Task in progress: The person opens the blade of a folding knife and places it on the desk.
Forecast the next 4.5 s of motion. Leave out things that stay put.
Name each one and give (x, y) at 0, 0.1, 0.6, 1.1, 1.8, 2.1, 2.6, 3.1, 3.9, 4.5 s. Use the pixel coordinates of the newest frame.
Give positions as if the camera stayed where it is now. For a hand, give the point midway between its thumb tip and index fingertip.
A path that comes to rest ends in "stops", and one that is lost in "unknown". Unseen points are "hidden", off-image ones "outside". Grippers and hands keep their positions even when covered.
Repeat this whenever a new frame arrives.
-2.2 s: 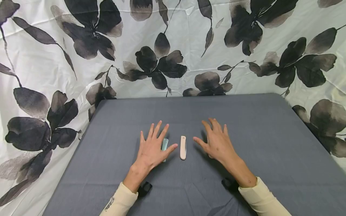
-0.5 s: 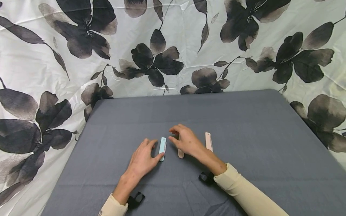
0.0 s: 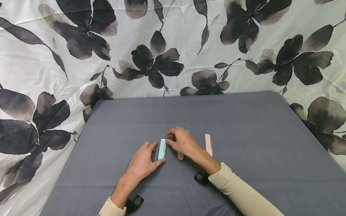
light blue folding knife: (162, 150) (162, 150) (162, 150) (162, 150) (160, 142) (160, 140) (160, 142) (158, 142) stops
left hand: (165, 152) (165, 153) (166, 155) (167, 155) (165, 146) (165, 145) (163, 141) (161, 138) stops
right hand: (170, 139) (170, 139) (168, 141) (168, 143) (166, 135) (165, 134) (164, 135) (162, 135) (163, 137) (164, 137)

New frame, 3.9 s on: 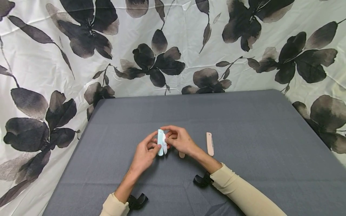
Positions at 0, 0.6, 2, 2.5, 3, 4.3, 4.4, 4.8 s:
light blue folding knife: (161, 142) (159, 142) (158, 141) (158, 141) (157, 141) (153, 142) stops
left hand: (163, 138) (162, 138) (161, 137) (161, 138) (160, 138) (157, 141) stops

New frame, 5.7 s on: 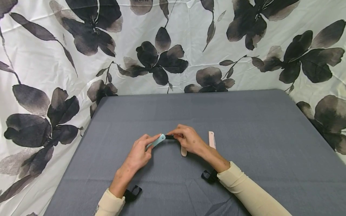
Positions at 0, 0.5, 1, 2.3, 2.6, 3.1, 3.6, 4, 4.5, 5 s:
left hand: (160, 141) (160, 141) (160, 142) (163, 144) (165, 143) (166, 144) (167, 147) (168, 148) stops
right hand: (175, 136) (175, 137) (174, 137) (175, 132) (176, 126) (175, 122) (172, 120) (173, 120) (171, 123) (168, 126)

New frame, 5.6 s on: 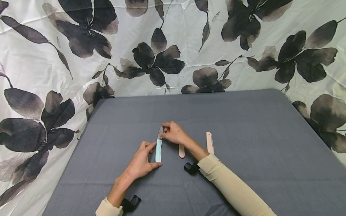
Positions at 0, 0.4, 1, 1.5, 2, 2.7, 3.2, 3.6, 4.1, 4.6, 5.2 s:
light blue folding knife: (158, 148) (160, 148) (165, 143) stops
pale pink folding knife: (182, 148) (182, 148) (182, 148) (182, 148) (182, 148) (183, 145) (183, 145) (183, 142) (182, 138) stops
left hand: (163, 153) (163, 152) (167, 143) (176, 145) (183, 150) (187, 152) (186, 151) (187, 147) (186, 144) (186, 141) (183, 136)
right hand: (164, 130) (165, 130) (174, 127) (183, 127) (189, 130) (188, 136) (187, 137) (187, 133) (187, 131) stops

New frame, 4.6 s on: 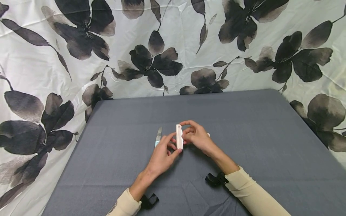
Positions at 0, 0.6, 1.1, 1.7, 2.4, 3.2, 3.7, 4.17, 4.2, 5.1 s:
pale pink folding knife: (180, 137) (177, 138) (177, 140) (177, 140) (177, 141) (175, 140) (175, 140) (176, 142) stops
right hand: (185, 130) (182, 131) (182, 134) (184, 133) (185, 134) (186, 136) (187, 136) (188, 138) stops

